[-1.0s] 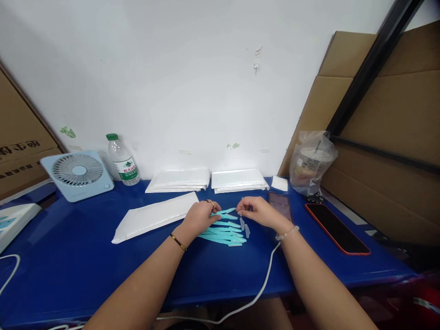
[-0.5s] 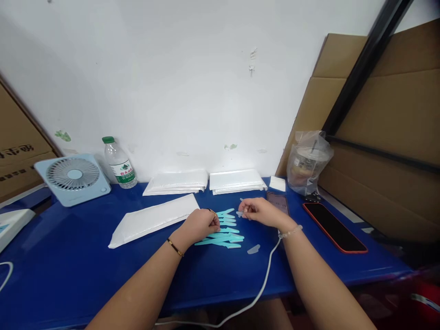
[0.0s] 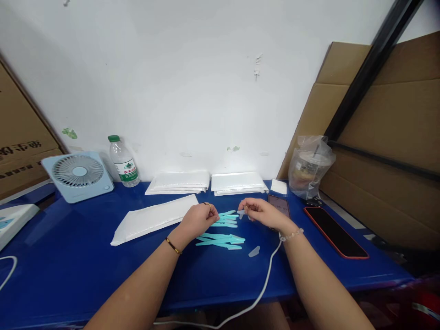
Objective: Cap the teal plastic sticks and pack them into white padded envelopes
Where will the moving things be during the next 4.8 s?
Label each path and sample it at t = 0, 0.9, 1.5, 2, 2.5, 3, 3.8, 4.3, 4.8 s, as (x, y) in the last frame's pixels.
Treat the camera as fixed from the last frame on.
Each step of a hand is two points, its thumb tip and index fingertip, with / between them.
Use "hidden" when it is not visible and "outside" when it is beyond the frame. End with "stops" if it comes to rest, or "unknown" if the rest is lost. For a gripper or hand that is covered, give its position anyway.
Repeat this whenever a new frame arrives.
clear plastic cap: (254, 251) (254, 251) (254, 251) (251, 248) (245, 204) (236, 208) hidden hidden hidden
left hand: (218, 216)/(216, 220) (216, 212)/(215, 215) (219, 215)/(218, 217) (226, 237)/(221, 237) (224, 214)/(219, 216) (224, 215)/(220, 217) (222, 212)/(218, 215) (222, 212)/(218, 215) (221, 227)/(220, 221)
right hand: (245, 210)/(240, 212) (241, 215)/(236, 215) (235, 216)/(230, 215) (252, 252)/(251, 250) (249, 200)/(247, 199) (239, 208)/(238, 207) (246, 200)/(247, 205) (243, 202)/(244, 207) (248, 213)/(250, 212)

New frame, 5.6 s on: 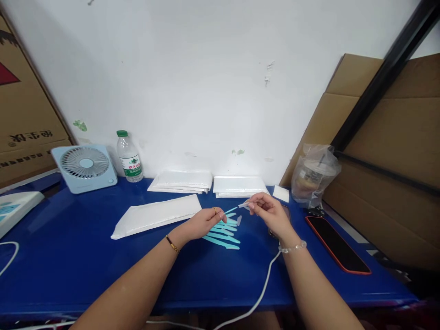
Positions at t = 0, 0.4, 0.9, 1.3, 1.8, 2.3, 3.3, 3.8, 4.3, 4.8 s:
bunch of teal plastic sticks: (223, 232) (224, 232) (227, 229) (229, 230) (223, 225) (224, 226) (225, 223) (225, 223) (222, 223) (224, 227)
clear plastic cap: (239, 220) (239, 220) (239, 220) (239, 220) (239, 220) (239, 220) (243, 202) (242, 203) hidden hidden
left hand: (225, 213)/(227, 224) (227, 215)/(229, 228) (221, 235)/(220, 233) (222, 230)/(221, 231) (222, 213)/(219, 215) (222, 217)/(220, 216) (223, 211)/(221, 218) (222, 211)/(220, 218) (221, 236)/(217, 210) (216, 234)/(217, 227)
right hand: (250, 204)/(250, 203) (244, 210)/(243, 209) (250, 207)/(247, 205) (248, 207)/(247, 210) (245, 210)/(243, 207) (243, 211)/(239, 211) (251, 200)/(252, 200) (247, 202)/(249, 203) (233, 221)/(232, 216) (234, 233)/(229, 227)

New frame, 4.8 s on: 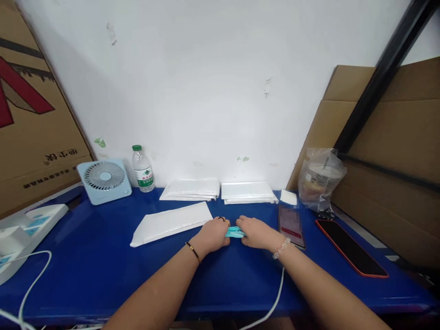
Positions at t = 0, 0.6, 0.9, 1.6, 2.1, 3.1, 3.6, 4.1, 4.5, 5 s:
white padded envelope: (171, 223) (171, 223) (171, 223) (176, 225) (198, 202) (202, 208) (194, 202) (191, 201) (194, 198) (194, 206)
bunch of teal plastic sticks: (234, 232) (224, 226) (234, 228) (248, 210) (227, 223) (227, 250) hidden hidden hidden hidden
left hand: (227, 239)/(228, 233) (239, 231)/(233, 231) (244, 256)/(234, 245) (193, 230)/(195, 205) (190, 187)/(200, 190) (195, 192)/(208, 193) (196, 194)/(201, 189) (189, 193)/(200, 186) (183, 191)/(195, 182) (180, 193)/(191, 185)
right hand: (245, 238)/(240, 232) (219, 213)/(218, 216) (236, 248)/(214, 220) (238, 202)/(237, 208) (220, 227)/(215, 215) (203, 242)/(203, 237) (196, 216)/(190, 192) (204, 212)/(205, 212) (211, 192)/(210, 191) (206, 224)/(199, 211)

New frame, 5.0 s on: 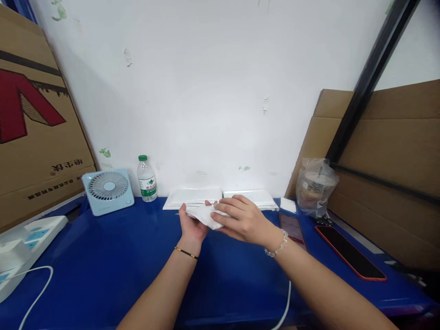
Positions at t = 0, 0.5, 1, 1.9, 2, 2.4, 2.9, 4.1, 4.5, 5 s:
white padded envelope: (206, 214) (247, 195) stops
white padded envelope: (192, 196) (192, 196) (190, 195) (204, 202) (219, 193) (226, 186) (186, 191) (170, 237) stops
bunch of teal plastic sticks: hidden hidden hidden hidden hidden (234, 224) (226, 232) (230, 239) stops
left hand: (188, 201)/(198, 194) (178, 205)/(185, 209) (185, 205)/(190, 210) (198, 187)/(201, 184) (221, 182)/(218, 176) (228, 173)/(223, 168) (196, 185)/(188, 173) (225, 218)/(223, 223) (228, 230)/(224, 228) (227, 228)/(224, 229)
right hand: (219, 231)/(212, 218) (264, 190)/(266, 194) (217, 198)/(212, 195) (230, 216)/(226, 212) (235, 211)/(228, 210) (234, 209)/(233, 218) (236, 212)/(239, 224) (244, 207)/(250, 218) (239, 225)/(241, 224) (251, 225)/(252, 223)

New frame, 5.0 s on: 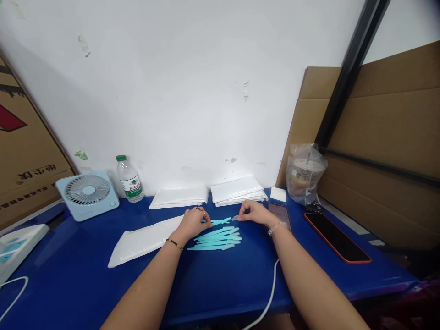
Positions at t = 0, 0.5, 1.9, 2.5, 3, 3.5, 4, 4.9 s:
left hand: (212, 224)/(210, 225) (216, 229)/(213, 231) (216, 228)/(213, 230) (218, 232)/(214, 229) (217, 236)/(213, 234) (221, 243)/(218, 241) (214, 211)/(213, 214) (217, 215)/(214, 219)
right hand: (237, 220)/(239, 217) (231, 228)/(233, 227) (238, 226)/(241, 223) (238, 230)/(241, 226) (238, 233)/(241, 231) (230, 242)/(230, 238) (238, 205)/(234, 204) (235, 204)/(234, 207)

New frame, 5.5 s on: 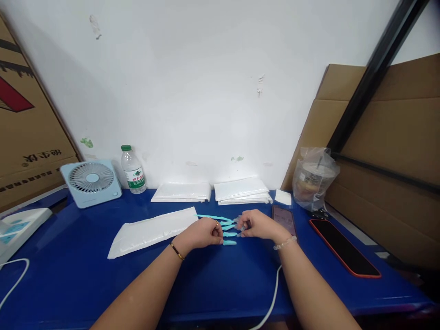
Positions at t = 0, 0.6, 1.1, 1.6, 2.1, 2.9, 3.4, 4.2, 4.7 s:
bunch of teal plastic sticks: (226, 229) (224, 231) (220, 231) (221, 232) (222, 233) (222, 232) (222, 232) (220, 237) (221, 237)
left hand: (223, 240)/(221, 239) (219, 234)/(218, 236) (217, 234)/(216, 237) (218, 235)/(218, 237) (217, 238)/(216, 235) (215, 232)/(214, 233) (212, 232)/(212, 233) (216, 229)/(215, 225) (215, 226)/(216, 229)
right hand: (242, 234)/(240, 230) (244, 231)/(242, 229) (242, 227)/(239, 224) (238, 229)/(235, 226) (247, 229)/(242, 228) (247, 229)/(246, 233) (244, 227)/(244, 231) (253, 227)/(250, 226) (247, 225)/(246, 229)

